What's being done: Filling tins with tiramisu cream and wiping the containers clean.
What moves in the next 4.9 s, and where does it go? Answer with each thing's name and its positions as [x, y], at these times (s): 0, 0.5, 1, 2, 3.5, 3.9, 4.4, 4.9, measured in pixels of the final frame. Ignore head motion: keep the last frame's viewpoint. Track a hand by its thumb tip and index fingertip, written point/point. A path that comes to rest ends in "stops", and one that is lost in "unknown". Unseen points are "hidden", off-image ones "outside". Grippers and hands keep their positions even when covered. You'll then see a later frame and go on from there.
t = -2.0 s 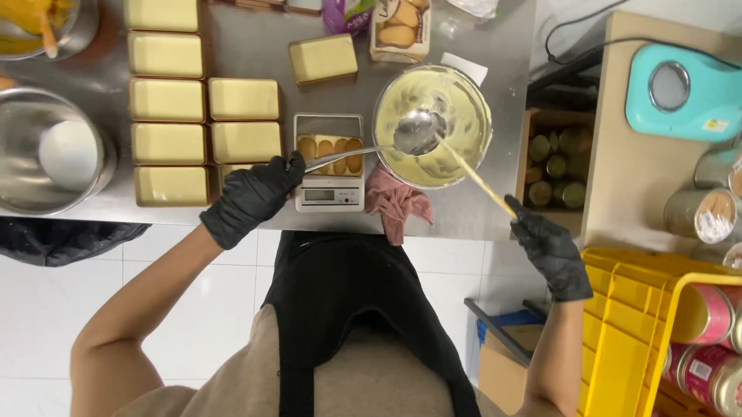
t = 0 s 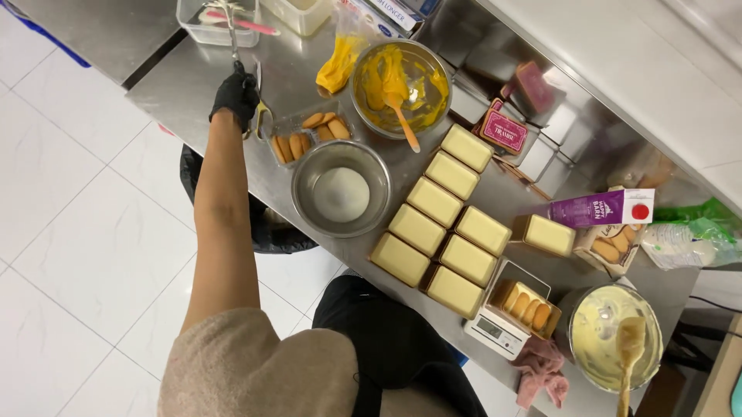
metal ladle: [232, 32] [251, 50] hidden hidden hidden hidden hidden hidden
yellow spatula: hidden hidden [623, 370] [654, 342] [718, 352] [707, 326] [741, 303] [698, 326]
steel bowl of pale cream: [613, 338] [613, 338] [613, 338] [616, 336] [694, 335] [697, 310] [677, 297] [679, 293]
left hand: [237, 58]/[248, 71] [242, 60]/[256, 71] [290, 91]/[280, 80] [582, 288]/[582, 280] [612, 288]/[643, 272] [606, 261]/[631, 251] [580, 258]/[609, 243] [567, 264]/[592, 239]

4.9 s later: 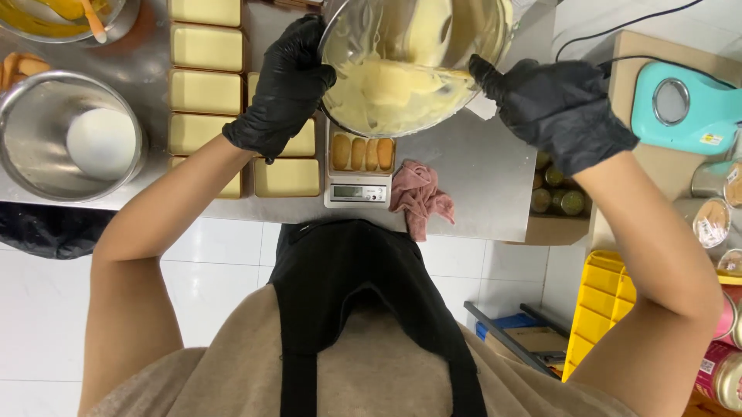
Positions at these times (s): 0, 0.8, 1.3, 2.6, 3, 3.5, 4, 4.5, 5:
yellow spatula: [446, 75] [443, 110] [469, 50] [385, 119] [385, 122] [395, 110] [438, 84] [365, 85] [365, 85]
steel bowl of pale cream: [415, 49] [404, 52] [396, 60] [392, 98] [394, 95] [390, 98] [361, 100] [317, 89] [294, 94]
left hand: [330, 84]/[331, 37] [331, 98]/[313, 54] [319, 107]/[310, 57] [311, 116]/[316, 82] [313, 121]/[312, 82] [314, 125]/[303, 112] [290, 117]/[290, 99] [252, 110]/[254, 85] [233, 115]/[231, 91]
right hand: [521, 89]/[487, 49] [503, 162]/[489, 114] [512, 114]/[500, 87] [449, 116]/[405, 96] [434, 126]/[431, 108] [464, 124]/[420, 103] [476, 108]/[471, 81] [410, 192]/[423, 163] [378, 195]/[402, 162]

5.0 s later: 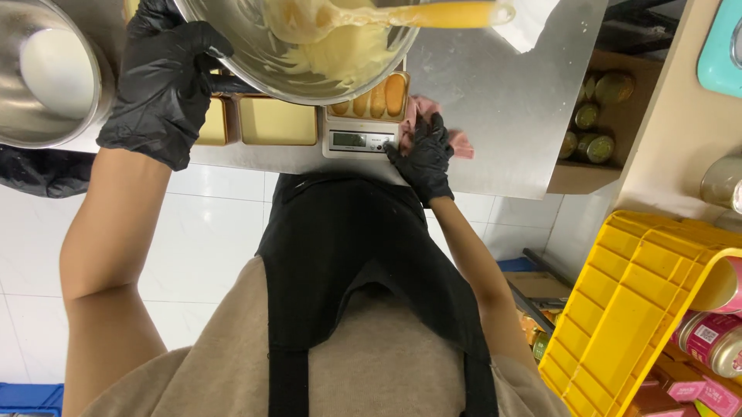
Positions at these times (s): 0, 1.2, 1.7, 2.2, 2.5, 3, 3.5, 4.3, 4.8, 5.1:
yellow spatula: [388, 15] [450, 35] [431, 80] [463, 117] [447, 125] [449, 135] [457, 115] [468, 100] [445, 123] [454, 123]
steel bowl of pale cream: [298, 14] [398, 29] [400, 30] [411, 53] [406, 58] [411, 59] [412, 58] [416, 52] [414, 49] [405, 44]
left hand: [218, 35]/[214, 0] [299, 83]/[283, 76] [301, 85]/[292, 69] [323, 99]/[322, 107] [321, 104]/[317, 114] [322, 111]/[327, 106] [322, 101]/[323, 105] [326, 99]/[331, 90] [325, 96]/[325, 94] [314, 90]/[315, 70]
right hand: [389, 148]/[421, 113] [508, 102]/[497, 60] [470, 129]/[467, 96] [487, 145]/[476, 114] [484, 164]/[469, 122] [498, 188]/[483, 142] [475, 152]/[474, 123] [489, 136]/[487, 114] [478, 157]/[471, 133] [505, 154]/[496, 141]

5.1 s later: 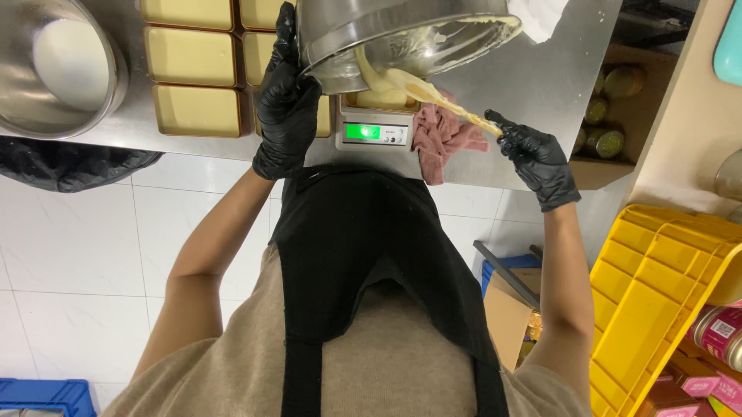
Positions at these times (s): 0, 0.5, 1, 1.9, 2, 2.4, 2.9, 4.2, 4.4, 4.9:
yellow spatula: [457, 110] [447, 114] [435, 113] [450, 121] [458, 122] [513, 99] [561, 86] stops
steel bowl of pale cream: [403, 25] [387, 25] [382, 24] outside outside [443, 32] [540, 69] stops
rectangular gold tin: [380, 95] [380, 95] [380, 95] [380, 95] [380, 95] [380, 95] [380, 95] [389, 100] [388, 97] [404, 103]
left hand: [313, 77]/[313, 54] [300, 75]/[289, 41] [301, 77]/[287, 49] [257, 45]/[232, 14] [236, 45]/[220, 26] [352, 60]/[349, 41] [483, 61]/[481, 53] [363, 111]/[423, 48] [362, 114]/[422, 42] [372, 141]/[382, 57]
right hand: [509, 139]/[499, 127] [509, 154]/[495, 125] [493, 152]/[475, 122] [500, 162]/[496, 137] [512, 158]/[505, 147] [563, 164]/[565, 124] [469, 166]/[492, 142] [404, 142]/[427, 109] [400, 142]/[423, 106] [414, 146]/[460, 67]

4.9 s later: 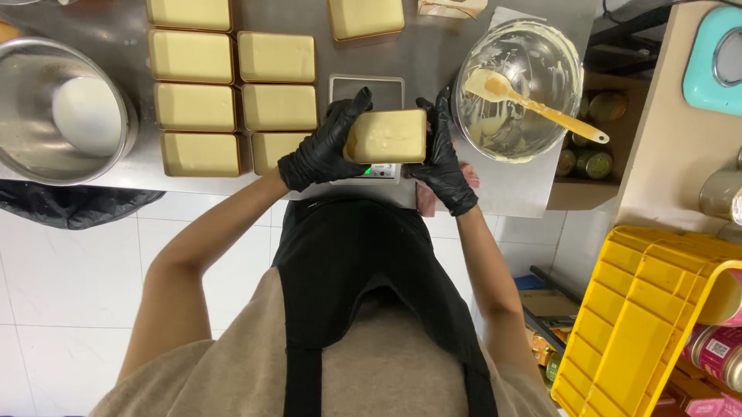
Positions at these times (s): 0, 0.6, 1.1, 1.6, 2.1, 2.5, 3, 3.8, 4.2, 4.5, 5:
rectangular gold tin: [386, 137] [420, 133] [421, 141] [399, 163] [383, 155] [459, 196] [554, 195] [586, 201] [572, 222] [503, 192] [412, 98]
left hand: [364, 167]/[368, 93] [409, 174]/[382, 81] [408, 183]/[390, 85] [375, 191]/[389, 104] [356, 173]/[391, 108] [429, 208]/[462, 152] [501, 207]/[542, 170] [518, 210]/[532, 168] [505, 217]/[525, 179] [447, 203]/[464, 138] [375, 139]/[372, 52]
right hand: [404, 170]/[443, 96] [438, 172]/[485, 75] [446, 183]/[481, 91] [407, 197]/[445, 130] [380, 183]/[430, 121] [440, 219]/[501, 184] [526, 212]/[584, 183] [550, 213]/[602, 172] [535, 232]/[583, 188] [480, 208]/[515, 152] [430, 145]/[455, 97]

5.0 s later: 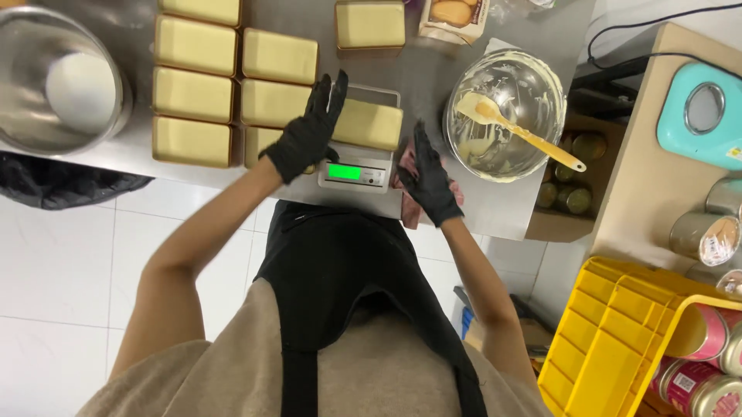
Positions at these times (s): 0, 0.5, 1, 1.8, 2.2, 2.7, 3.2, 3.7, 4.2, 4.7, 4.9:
yellow spatula: [522, 132] [522, 132] [522, 132] [522, 132] [522, 132] [521, 117] [450, 7] [370, 36] outside outside [394, 38]
steel bowl of pale cream: [506, 116] [506, 116] [506, 116] [506, 116] [506, 116] [507, 117] [374, 33] [305, 22] [327, 13] outside [324, 2]
pink cloth: [417, 189] [432, 198] [414, 195] [422, 191] [446, 214] stops
left hand: [343, 161]/[343, 78] [403, 198]/[407, 178] [387, 201]/[385, 196] [342, 196]/[342, 202] [443, 157]/[438, 148] [445, 120]/[453, 105] [292, 83]/[288, 55] [250, 76]/[226, 47] [271, 43]/[253, 6] [267, 40]/[248, 8] [266, 44]/[252, 37]
right hand: [398, 172]/[423, 128] [422, 203]/[422, 205] [412, 196]/[416, 180] [433, 199]/[440, 187] [555, 176]/[569, 153] [566, 161]/[552, 124] [521, 87]/[481, 23] [423, 73]/[396, 40] outside [468, 45]/outside [428, 85]/[416, 53]

